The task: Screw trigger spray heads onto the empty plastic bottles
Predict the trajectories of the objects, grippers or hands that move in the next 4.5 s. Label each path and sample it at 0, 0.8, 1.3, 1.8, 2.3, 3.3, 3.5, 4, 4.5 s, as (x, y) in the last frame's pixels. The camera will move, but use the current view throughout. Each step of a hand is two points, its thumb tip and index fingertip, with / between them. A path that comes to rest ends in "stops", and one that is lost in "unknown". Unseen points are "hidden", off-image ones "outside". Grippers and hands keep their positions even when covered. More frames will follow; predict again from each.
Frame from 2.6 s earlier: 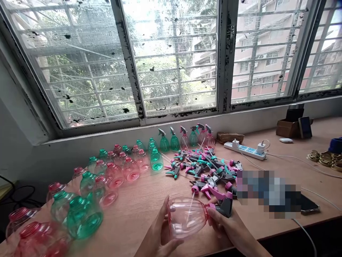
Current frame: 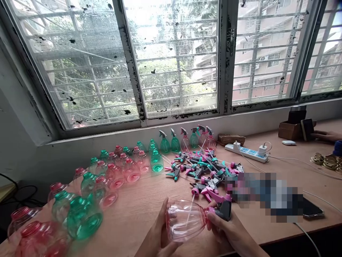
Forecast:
left hand: (176, 240)/(166, 199) (178, 240)/(165, 199) (176, 246)/(167, 200) (176, 241)/(169, 200) (178, 244)/(168, 202) (175, 240)/(167, 201) (175, 242)/(165, 200) (179, 249)/(167, 200) (180, 249)/(167, 200)

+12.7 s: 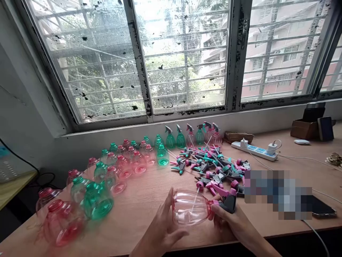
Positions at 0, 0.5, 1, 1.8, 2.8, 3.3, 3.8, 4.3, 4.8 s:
right hand: (211, 204)/(211, 212) (213, 201)/(213, 207) (214, 200)/(215, 207) (213, 201)/(213, 202) stops

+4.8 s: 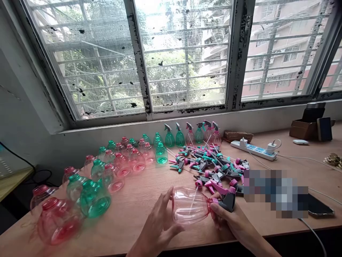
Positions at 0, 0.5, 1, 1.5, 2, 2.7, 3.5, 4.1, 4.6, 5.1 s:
left hand: (182, 226)/(172, 188) (184, 229)/(172, 189) (182, 225)/(171, 189) (182, 224)/(172, 189) (182, 225)/(172, 188) (181, 222)/(172, 188) (182, 223)/(173, 187) (180, 219)/(172, 186) (180, 221)/(170, 187) (182, 224)/(170, 186)

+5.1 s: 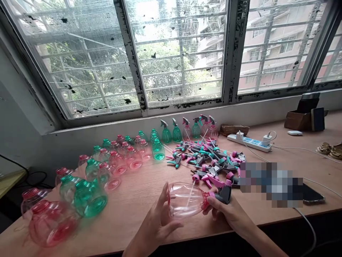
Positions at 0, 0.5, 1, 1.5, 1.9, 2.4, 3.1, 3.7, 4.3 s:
left hand: (179, 219)/(166, 182) (179, 222)/(165, 183) (179, 221)/(166, 183) (177, 216)/(166, 183) (177, 216)/(168, 184) (177, 215)/(167, 183) (175, 211)/(169, 183) (172, 208)/(170, 185) (175, 210)/(173, 198)
right hand: (207, 196)/(208, 200) (207, 197)/(207, 204) (207, 196)/(208, 202) (207, 196)/(206, 201) (207, 197)/(205, 196) (208, 197)/(206, 200) (206, 199)/(203, 208) (206, 200)/(203, 206) (207, 197)/(205, 203)

